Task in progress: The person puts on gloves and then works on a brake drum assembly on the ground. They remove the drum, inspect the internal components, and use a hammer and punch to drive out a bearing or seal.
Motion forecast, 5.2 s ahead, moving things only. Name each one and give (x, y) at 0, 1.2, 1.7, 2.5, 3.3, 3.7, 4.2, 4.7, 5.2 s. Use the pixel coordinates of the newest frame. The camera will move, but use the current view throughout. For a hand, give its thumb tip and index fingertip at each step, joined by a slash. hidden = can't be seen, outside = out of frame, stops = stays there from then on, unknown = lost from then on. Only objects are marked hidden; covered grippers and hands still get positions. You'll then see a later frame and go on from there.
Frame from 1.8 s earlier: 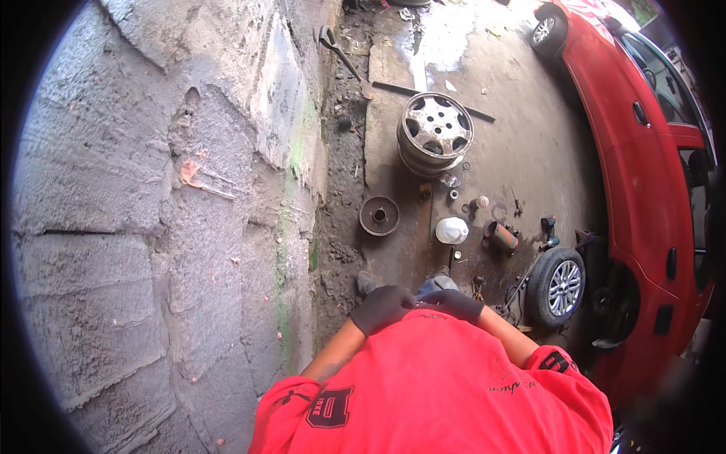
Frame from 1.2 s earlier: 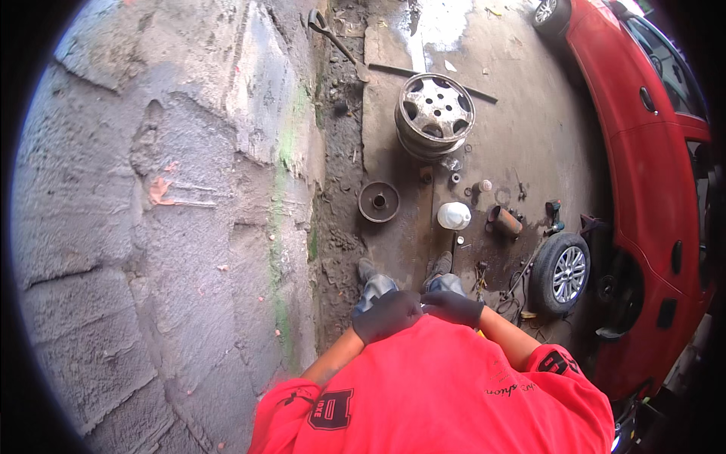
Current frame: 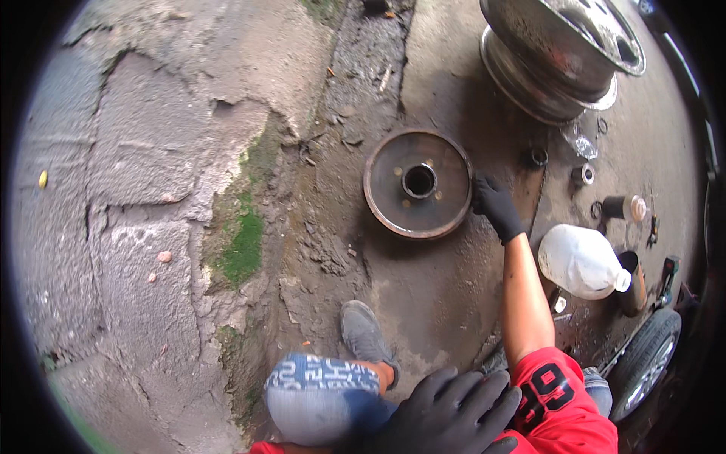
rusty brake drum with wheel studs: (417, 183) (437, 197) (424, 171) (358, 173) (376, 166) (403, 152) (410, 145) (385, 141) (394, 142)
rusty hollow metal cylinder: (632, 284) (632, 284) (632, 284) (632, 284) (632, 284) (632, 284) (628, 275) (633, 266) (639, 279)
left hand: (509, 432)/(515, 377) (390, 212)/(417, 210) (397, 225)/(411, 226) (351, 187)/(331, 184) (356, 188)/(333, 168) (389, 153)/(376, 129) (407, 145)/(389, 116) (369, 137)/(357, 118) (380, 133)/(371, 114)
right hand: (475, 171)/(468, 183) (497, 148)/(489, 164) (437, 113)/(436, 111) (386, 138)/(409, 144) (454, 141)/(475, 141) (671, 232)/(676, 233) (625, 304)/(631, 282) (616, 266)/(617, 253) (630, 286)/(631, 273)

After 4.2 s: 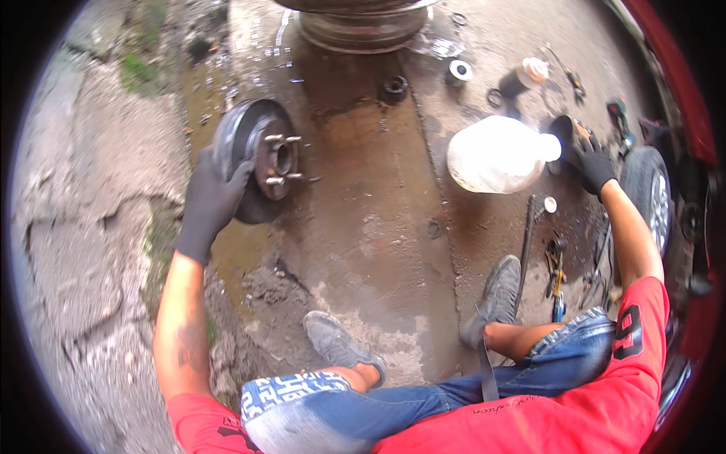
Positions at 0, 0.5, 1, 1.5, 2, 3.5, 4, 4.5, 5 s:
rusty brake drum with wheel studs: (258, 160) (244, 168) (248, 165) (256, 156) (261, 148) (277, 131) (256, 154) (256, 154) (246, 165)
rusty hollow metal cylinder: (571, 141) (572, 129) (588, 137) (595, 142) (610, 116) (347, 191) (346, 197) stops
left hand: (248, 164)/(225, 148) (222, 176)/(209, 165) (225, 168)/(214, 155) (235, 156)/(219, 145) (246, 146)/(225, 136) (290, 144)/(260, 139) (244, 143)/(240, 139) (236, 146)/(238, 143) (208, 164)/(213, 156)
right hand: (585, 170)/(578, 145) (554, 140)/(548, 127) (582, 150)/(576, 138) (595, 151)/(591, 139) (642, 106)/(640, 107) (364, 231)/(344, 212) (448, 197)/(442, 178) (440, 205)/(435, 189) (448, 214)/(445, 200)

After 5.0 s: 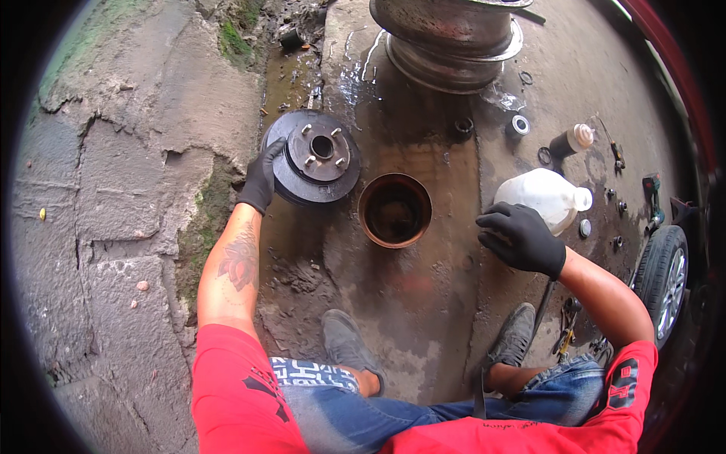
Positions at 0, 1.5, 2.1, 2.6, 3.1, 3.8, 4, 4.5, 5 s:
rusty brake drum with wheel studs: (312, 157) (399, 195) (399, 197) (402, 205) (398, 204) (392, 204) stops
left hand: (279, 143)/(284, 138) (387, 248)/(373, 237) (411, 261)/(409, 256) (407, 239)/(388, 214) (315, 136)/(324, 163) (458, 408)/(446, 395) (445, 403)/(447, 386) (401, 406)/(407, 384) (437, 407)/(427, 379)
right hand: (486, 239)/(486, 226) (430, 151)/(415, 162) (453, 194)/(443, 178) (449, 178)/(433, 167) (455, 180)/(449, 173) (469, 270)/(457, 238) (466, 277)/(464, 251) (387, 294)/(410, 281) (421, 282)/(442, 250)

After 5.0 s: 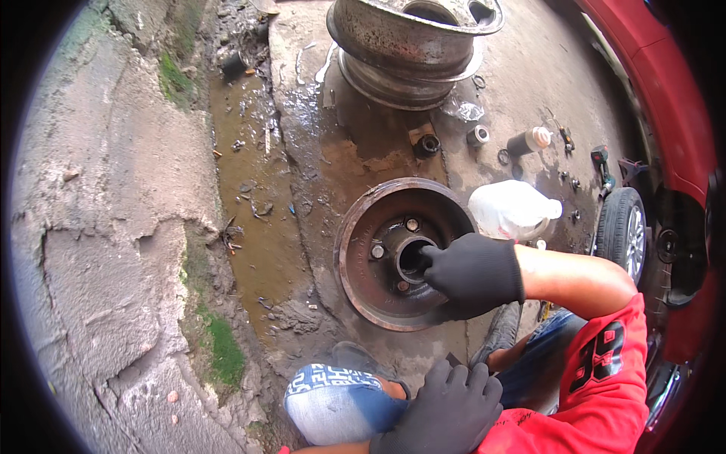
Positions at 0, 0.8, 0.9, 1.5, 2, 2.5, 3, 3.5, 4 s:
left hand: (494, 404)/(480, 388) (523, 372)/(512, 365) (524, 373)/(513, 367) (525, 375)/(512, 370) (514, 390)/(503, 379) (494, 390)/(489, 369) (486, 394)/(478, 375) (512, 399)/(504, 386) (530, 393)/(524, 378)
right hand: (445, 316)/(453, 283) (411, 324)/(414, 294) (435, 303)/(432, 273) (441, 304)/(443, 283) (462, 194)/(452, 187) (434, 239)/(435, 233) (431, 241)/(431, 234) (435, 267)/(434, 252) (433, 305)/(428, 281)

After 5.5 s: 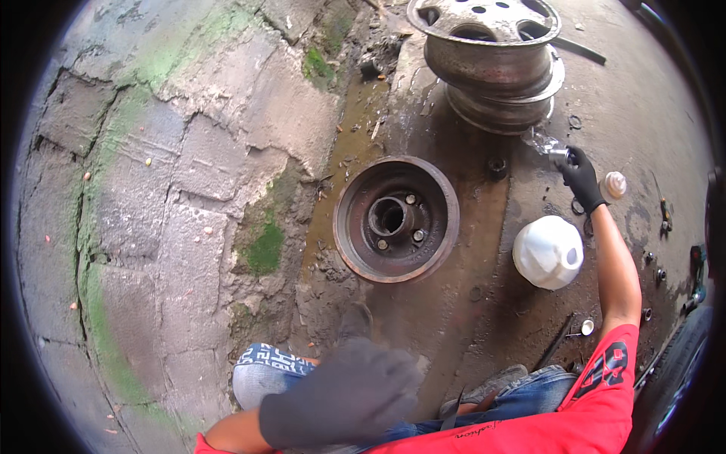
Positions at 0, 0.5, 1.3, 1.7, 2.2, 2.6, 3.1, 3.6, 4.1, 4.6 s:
shiny steel wheel bearing: (559, 155) (460, 189) (360, 242) (380, 210) (391, 211) stops
left hand: (411, 396)/(411, 379) (432, 267)/(404, 176) (374, 248)/(370, 224) (395, 225)/(374, 195) (394, 231)/(381, 189) (396, 231)/(380, 193) (316, 63)/(293, 39) (432, 150)/(420, 121) (441, 155)/(425, 132) (353, 58)/(368, 18)
right hand: (558, 164)/(563, 151) (462, 166)/(438, 165) (357, 198)/(366, 197) (418, 152)/(420, 159) (430, 167)/(430, 174) (429, 175)/(430, 183) (443, 173)/(445, 182) (452, 203)/(452, 203) (448, 259)/(440, 232) (452, 261)/(447, 232)

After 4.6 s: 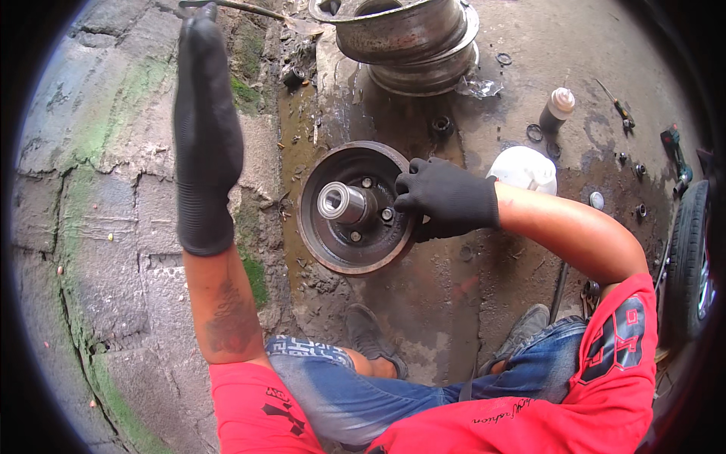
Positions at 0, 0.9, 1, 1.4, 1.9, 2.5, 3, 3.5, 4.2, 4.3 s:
long steel socket wrench bar: hidden hidden hidden hidden (662, 292) (662, 292) (649, 284) (666, 225) (476, 14) (491, 24)
left hand: (248, 72)/(248, 29) (393, 156)/(360, 112) (393, 156)/(361, 114) (301, 58)/(281, 14) (350, 158)/(348, 134) (365, 76)/(362, 53) (430, 73)/(411, 44) (482, 81)/(495, 111) (411, 85)/(422, 72) (421, 67)/(423, 88)
right hand: (420, 233)/(404, 208) (417, 232)/(404, 215) (418, 229)/(406, 214) (422, 223)/(406, 208) (387, 240)/(373, 211) (644, 237)/(651, 243) (630, 309)/(635, 316) (647, 231)/(640, 245) (500, 243)/(544, 186) (520, 266)/(537, 229)

